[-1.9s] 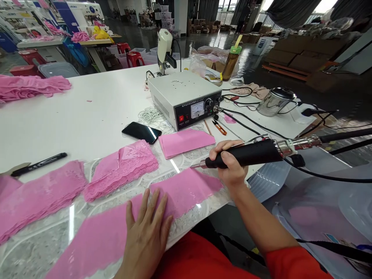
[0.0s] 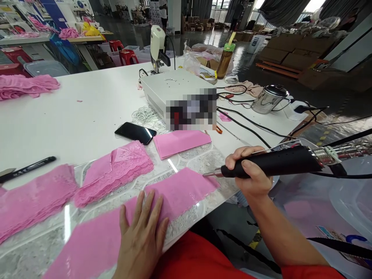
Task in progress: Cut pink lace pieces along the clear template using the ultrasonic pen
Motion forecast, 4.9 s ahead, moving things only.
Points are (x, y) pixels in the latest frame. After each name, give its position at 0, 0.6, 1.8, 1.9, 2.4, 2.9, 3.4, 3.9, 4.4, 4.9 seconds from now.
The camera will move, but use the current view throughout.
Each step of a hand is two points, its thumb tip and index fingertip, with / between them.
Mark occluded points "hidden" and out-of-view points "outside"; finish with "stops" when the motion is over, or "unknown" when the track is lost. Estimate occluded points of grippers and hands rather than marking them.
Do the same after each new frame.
black ultrasonic cutting pen: (274, 163) (261, 161) (219, 163) (217, 162) (196, 171) (192, 174) (161, 186) (159, 186) (165, 187) (159, 190)
left hand: (164, 216)/(165, 196) (163, 217)/(164, 197) (164, 222)/(159, 203) (164, 222)/(159, 204) (163, 226)/(159, 208) (161, 232)/(157, 215) (163, 244)/(160, 223) (163, 243)/(160, 219) (164, 244)/(160, 224) (164, 242)/(159, 223)
right hand: (243, 161)/(245, 157) (232, 159)/(234, 154) (202, 160)/(205, 157) (201, 161)/(204, 157) (185, 168)/(186, 162) (182, 170)/(181, 164) (159, 179)/(158, 172) (157, 178)/(157, 172) (162, 179)/(161, 173) (158, 184)/(160, 179)

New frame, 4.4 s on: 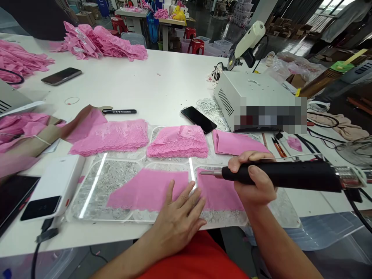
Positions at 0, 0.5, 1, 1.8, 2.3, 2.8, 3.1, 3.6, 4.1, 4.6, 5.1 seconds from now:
black ultrasonic cutting pen: (282, 175) (281, 175) (296, 191) (343, 202) outside outside (322, 233) stops
pink lace piece with backing: (224, 192) (224, 192) (224, 192) (224, 192) (219, 193) (219, 191) (189, 187) (168, 187) (161, 189) stops
left hand: (205, 219)/(206, 201) (206, 218)/(206, 200) (201, 223)/(206, 214) (191, 197)/(198, 192) (262, 195)/(267, 195) (249, 185)/(246, 184) (174, 175)/(180, 173) (129, 189)/(130, 190) (114, 198)/(118, 202) (116, 197)/(120, 199) (108, 201)/(117, 204)
right hand: (248, 167)/(251, 161) (245, 169)/(247, 166) (258, 185)/(258, 179) (337, 196)/(346, 191) outside (304, 228)/(305, 219) (252, 219)/(248, 211) (198, 207)/(192, 208) (191, 208)/(186, 210) (190, 208)/(185, 210) (188, 216)/(182, 217)

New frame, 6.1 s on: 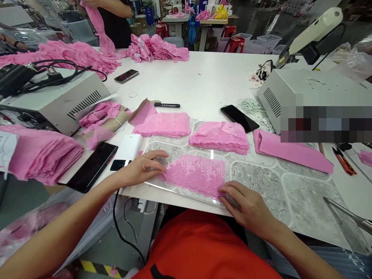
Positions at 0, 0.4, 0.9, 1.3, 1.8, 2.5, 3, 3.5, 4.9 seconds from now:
pink lace piece with backing: (195, 174) (195, 175) (194, 174) (195, 175) (195, 174) (195, 174) (197, 177) (196, 167) hidden
left hand: (161, 171)/(166, 175) (161, 172)/(166, 175) (161, 170)/(166, 172) (162, 170)/(166, 173) (162, 171)/(166, 173) (162, 171)/(166, 173) (158, 181)/(166, 174) (157, 153)/(160, 158) (201, 129)/(199, 129)
right hand: (224, 195)/(220, 194) (227, 194)/(222, 197) (226, 192)/(223, 196) (226, 194)/(223, 196) (228, 195)/(225, 200) (227, 194)/(226, 200) (225, 200)/(222, 200) (227, 167)/(233, 176) (230, 141)/(226, 139)

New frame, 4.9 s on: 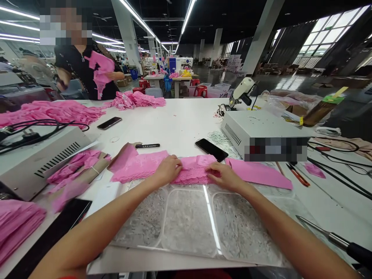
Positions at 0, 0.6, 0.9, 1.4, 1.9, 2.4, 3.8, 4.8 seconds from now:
sheer pink lace piece: hidden hidden (203, 166) (190, 203) (187, 211) (192, 213) stops
left hand: (182, 166)/(180, 167) (186, 178)/(184, 177) (194, 175)/(191, 173) (167, 206)/(174, 206) (172, 238)/(183, 225) (169, 221)/(176, 220) (175, 172)/(176, 174) (172, 173)/(174, 176)
right hand: (208, 174)/(205, 173) (209, 171)/(208, 175) (208, 170)/(206, 173) (217, 214)/(209, 218) (204, 227)/(192, 218) (219, 195)/(212, 193) (180, 176)/(179, 179) (181, 168)/(180, 170)

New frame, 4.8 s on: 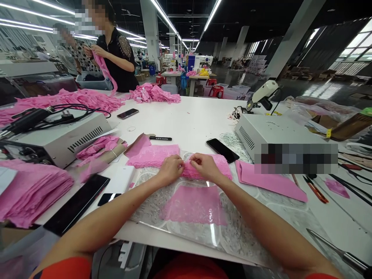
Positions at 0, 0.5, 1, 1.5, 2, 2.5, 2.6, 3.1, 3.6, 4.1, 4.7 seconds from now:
sheer pink lace piece: (195, 163) (209, 154) (262, 174) (261, 215) (261, 216) (258, 218) stops
plain pink fabric piece: hidden hidden hidden (281, 176) (281, 176) (282, 177) (281, 176) (274, 174) (283, 180) (280, 217) (283, 219)
left hand: (181, 166)/(183, 169) (217, 167)/(206, 167) (235, 177)/(237, 179) (250, 227)/(254, 225) (243, 190)/(246, 193) (254, 176)/(252, 169) (253, 175)/(251, 169) (253, 175)/(250, 171) (252, 181)/(248, 181) (247, 217)/(246, 219) (244, 211)/(243, 218)
right hand: (191, 161)/(190, 164) (211, 147)/(213, 148) (300, 177)/(297, 183) (313, 239)/(311, 236) (308, 226)/(301, 221) (304, 197)/(297, 195) (303, 195)/(295, 194) (269, 185)/(267, 179) (287, 197)/(282, 197) (298, 238)/(287, 236) (311, 246)/(299, 235)

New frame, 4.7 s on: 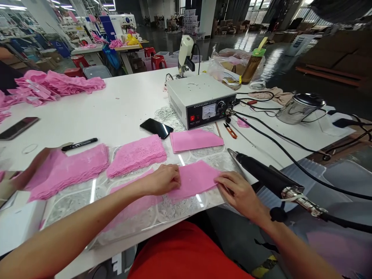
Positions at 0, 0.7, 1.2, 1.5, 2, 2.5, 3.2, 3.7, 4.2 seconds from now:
plain pink fabric piece: (195, 177) (190, 175) (191, 174) (191, 173) (191, 173) (189, 173) stops
left hand: (176, 184)/(175, 191) (215, 187)/(213, 185) (210, 181)/(211, 185) (224, 186)/(220, 183) (225, 179)/(226, 183) (222, 174)/(225, 178) (223, 174)/(224, 180) (221, 174)/(223, 180) (221, 172)/(222, 178)
right hand: (221, 184)/(213, 180) (230, 181)/(227, 181) (235, 181)/(231, 181) (234, 180)/(230, 181) (234, 181)/(229, 180) (233, 181)/(230, 181) (227, 178)/(226, 181) stops

